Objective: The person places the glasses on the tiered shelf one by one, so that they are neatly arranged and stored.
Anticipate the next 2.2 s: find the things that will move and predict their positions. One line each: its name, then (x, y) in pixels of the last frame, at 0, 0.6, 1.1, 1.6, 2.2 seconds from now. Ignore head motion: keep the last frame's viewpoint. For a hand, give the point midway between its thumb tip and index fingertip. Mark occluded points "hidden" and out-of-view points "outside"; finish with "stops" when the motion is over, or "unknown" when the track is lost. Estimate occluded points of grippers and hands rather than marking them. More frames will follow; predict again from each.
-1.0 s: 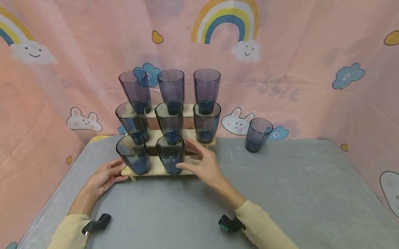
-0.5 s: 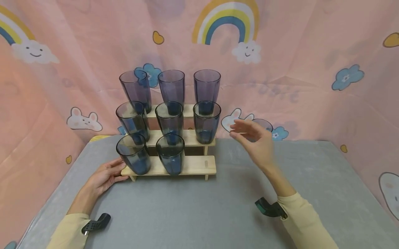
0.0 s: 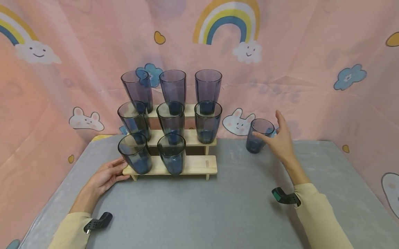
translucent blue-purple glass: (259, 136) (259, 136) (259, 144) (251, 147) (234, 148)
right hand: (270, 120) (268, 131) (266, 140) (259, 143) (243, 146)

